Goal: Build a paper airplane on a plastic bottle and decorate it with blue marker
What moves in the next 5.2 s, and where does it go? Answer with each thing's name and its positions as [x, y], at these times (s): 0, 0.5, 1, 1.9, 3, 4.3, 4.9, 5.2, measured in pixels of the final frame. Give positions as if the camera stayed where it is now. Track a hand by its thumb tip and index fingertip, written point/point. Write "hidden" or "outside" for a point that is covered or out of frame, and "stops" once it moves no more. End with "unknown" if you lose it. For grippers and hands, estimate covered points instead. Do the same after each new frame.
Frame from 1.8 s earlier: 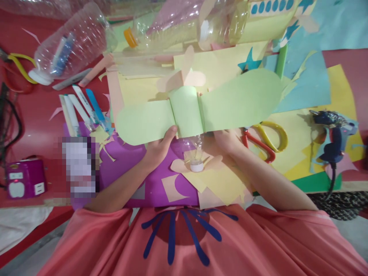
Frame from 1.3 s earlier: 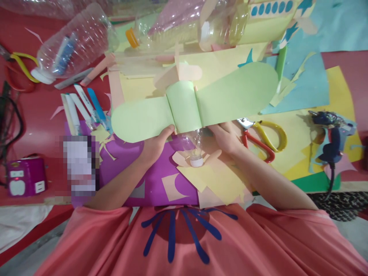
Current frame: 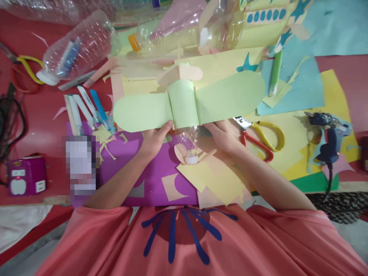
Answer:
plastic bottle airplane with green paper wings: [184, 106] [161, 91] [172, 83] [187, 86] stops
peach paper sheet: [221, 163] [221, 163] [221, 163] [221, 163] [218, 147] [193, 152] [201, 155] [201, 156]
left hand: [172, 121]/[170, 132] [150, 112]/[159, 119] [165, 119]/[186, 112] [175, 125]/[178, 109] [191, 140]/[195, 137] [171, 125]/[171, 137] [200, 163]/[205, 147] [199, 161]/[204, 143]
right hand: [202, 122]/[200, 130] [226, 113]/[212, 106] [192, 134]/[179, 119] [197, 135]/[194, 137] [202, 123]/[189, 114] [203, 122]/[197, 121] [204, 122]/[193, 125] [206, 125]/[193, 128]

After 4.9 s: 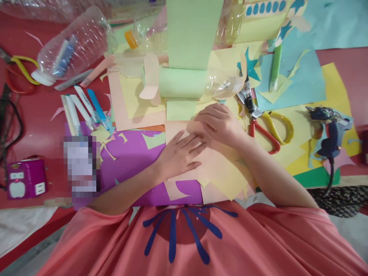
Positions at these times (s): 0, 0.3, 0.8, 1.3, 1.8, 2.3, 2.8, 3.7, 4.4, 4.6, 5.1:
left hand: [201, 161]/[206, 145] [199, 159]/[204, 141] [198, 153]/[198, 143] [198, 152]/[195, 134] [197, 152]/[195, 134] [195, 153]/[192, 129] [195, 152]/[192, 129] [195, 152]/[192, 129] [195, 152]/[192, 128] [194, 152]/[192, 129] [189, 150]/[186, 131]
right hand: [204, 120]/[193, 123] [206, 123]/[194, 126] [200, 134]/[192, 132] [199, 132]/[192, 133] [199, 133]/[193, 134] [204, 129]/[196, 132] [201, 132]/[195, 131] [205, 131]/[201, 131] [211, 138]/[202, 122] [214, 138]/[208, 122] [218, 136]/[219, 120]

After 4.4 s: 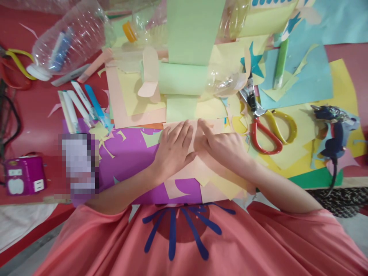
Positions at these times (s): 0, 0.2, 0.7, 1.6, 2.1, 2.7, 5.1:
peach paper sheet: [199, 151] [199, 150] [198, 149] [197, 150] [200, 149] [212, 143] [184, 68]
left hand: [194, 151]/[192, 127] [194, 151]/[192, 127] [188, 149]/[186, 129] [184, 144]/[180, 130] [174, 133]/[168, 123] [175, 131]/[175, 138] [175, 124]/[167, 123]
right hand: [211, 137]/[203, 121] [215, 137]/[209, 120] [218, 135]/[219, 118] [212, 135]/[205, 122] [219, 122]/[216, 118] [262, 112]/[256, 99] unknown

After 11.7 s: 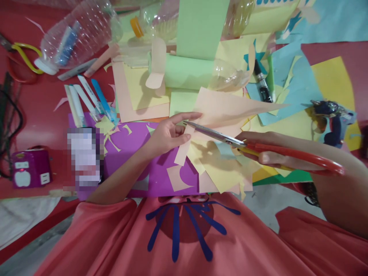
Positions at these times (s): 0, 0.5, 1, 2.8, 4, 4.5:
plastic bottle airplane with green paper wings: [193, 73] [193, 73] [193, 73] [189, 69] [192, 85] [192, 86]
peach paper sheet: [227, 111] [221, 114] [230, 133] stops
scissors with red and yellow handles: hidden [241, 145] [260, 131] [262, 115] stops
left hand: [192, 138]/[200, 116] [192, 137]/[199, 113] [192, 142]/[203, 123] unknown

